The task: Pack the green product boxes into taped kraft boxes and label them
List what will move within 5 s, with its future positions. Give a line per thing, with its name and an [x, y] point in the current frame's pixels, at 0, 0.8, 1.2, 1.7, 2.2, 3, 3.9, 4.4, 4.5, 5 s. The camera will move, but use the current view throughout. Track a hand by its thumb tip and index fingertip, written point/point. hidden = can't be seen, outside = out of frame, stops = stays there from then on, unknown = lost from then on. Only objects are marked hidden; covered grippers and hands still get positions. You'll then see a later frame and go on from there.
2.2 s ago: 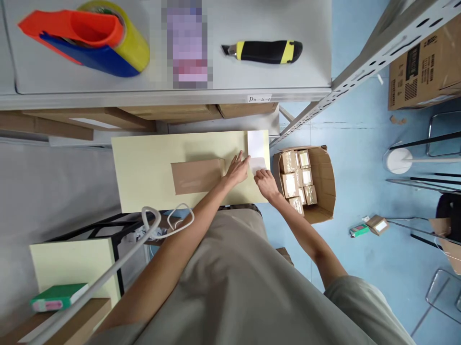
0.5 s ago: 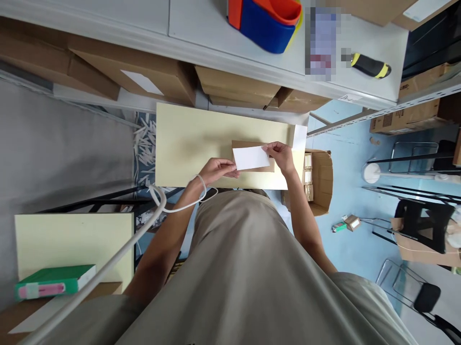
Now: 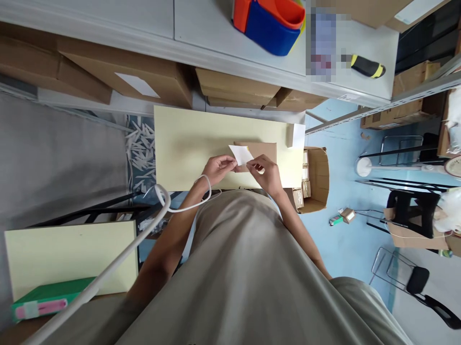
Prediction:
white adhesive label: [241, 154] [228, 159] [237, 153] [260, 154] [270, 156] [265, 155] [270, 158] [265, 160] [263, 160] [262, 155]
white label backing paper: hidden hidden [208, 152] [48, 123] hidden hidden hidden hidden hidden hidden
left hand: [242, 162]/[238, 165] [235, 167]/[234, 169] [190, 155]/[190, 155] [118, 133]/[89, 125] unknown
right hand: [248, 164]/[245, 166] [236, 167]/[234, 170] [253, 159]/[254, 163] [262, 155]/[266, 160] [276, 156]/[276, 160] [276, 160]/[271, 162] [283, 156]/[282, 161] [279, 155]/[279, 161] [278, 153]/[277, 159] [263, 139]/[263, 141]

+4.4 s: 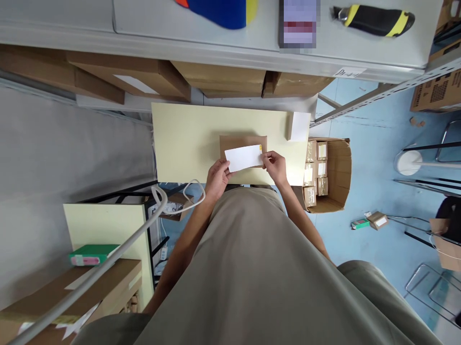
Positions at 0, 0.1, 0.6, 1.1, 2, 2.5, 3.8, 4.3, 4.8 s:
left hand: [231, 161]/[227, 163] [231, 161]/[227, 163] [246, 165]/[242, 168] [247, 165]/[242, 169] [231, 151]/[231, 153] [231, 153]/[231, 155] stops
right hand: [260, 153]/[262, 159] [258, 150]/[261, 156] [249, 133]/[250, 135] [245, 136]/[246, 137] [259, 149]/[260, 156] [260, 153]/[260, 156] [245, 163]/[257, 145] [238, 162]/[251, 145] [232, 162]/[245, 146]

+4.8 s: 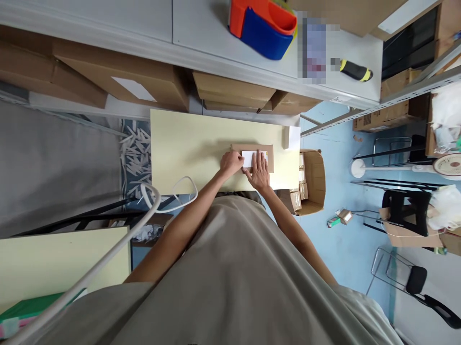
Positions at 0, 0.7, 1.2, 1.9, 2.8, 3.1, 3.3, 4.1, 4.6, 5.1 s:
taped kraft box: [253, 158] [253, 158] [253, 158] [253, 158] [251, 157] [250, 158] [251, 156] [264, 179] [273, 181] [316, 191]
left hand: [243, 159]/[244, 163] [242, 158]/[243, 161] [241, 158]/[241, 159] [240, 159]/[239, 161] [238, 166]/[238, 163] [233, 175]/[232, 171] [233, 176]/[234, 170] [248, 179]/[250, 174] [275, 179]/[273, 172] [334, 191]/[336, 184]
right hand: [244, 167]/[254, 153] [247, 165]/[257, 153] [245, 165]/[255, 152] [240, 177]/[243, 161] [263, 165]/[268, 156] [277, 170]/[274, 168] [276, 170]/[272, 167] [289, 193]/[286, 188] [298, 193]/[292, 191] [332, 204]/[325, 205]

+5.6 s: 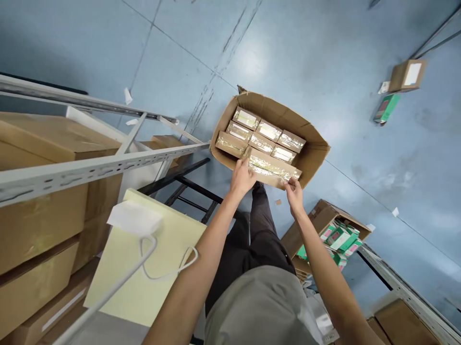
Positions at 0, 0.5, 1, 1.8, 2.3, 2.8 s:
taped kraft box: [272, 169] [247, 133] [240, 133] [240, 133] hidden hidden
left hand: [252, 172]/[252, 157] [237, 135]/[234, 124] [254, 179]/[254, 174] outside outside outside
right hand: [284, 181]/[287, 177] [248, 138]/[252, 136] [240, 155]/[244, 155] outside outside outside

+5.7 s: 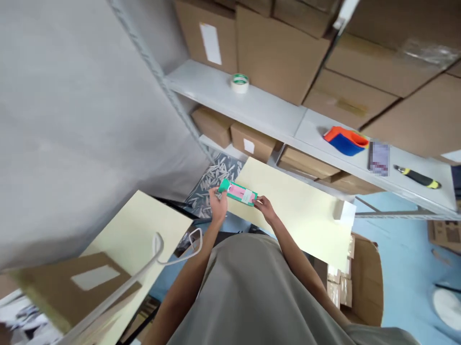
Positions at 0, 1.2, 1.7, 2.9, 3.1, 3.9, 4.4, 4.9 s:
green and pink product box: [239, 193] [287, 199] [289, 196] [286, 193] [290, 194] [288, 198] [281, 196] [287, 202]
right hand: [252, 198]/[257, 201] [285, 213]/[296, 198] [295, 207]/[295, 196] [287, 199]/[299, 188] [293, 199]/[301, 190] [291, 201]/[301, 189] [286, 200]/[301, 187] [291, 205]/[299, 191]

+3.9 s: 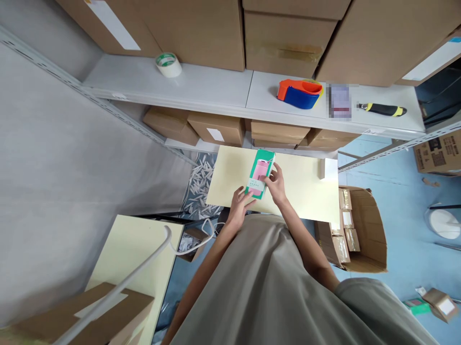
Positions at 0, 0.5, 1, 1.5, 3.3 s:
left hand: [254, 193]/[245, 187] [257, 197]/[240, 184] [252, 200]/[248, 191] [258, 203]/[245, 191] [247, 188]/[242, 183]
right hand: [260, 176]/[271, 161] [254, 177]/[269, 159] [261, 180]/[269, 163] [259, 179]/[275, 163] [257, 190]/[256, 176]

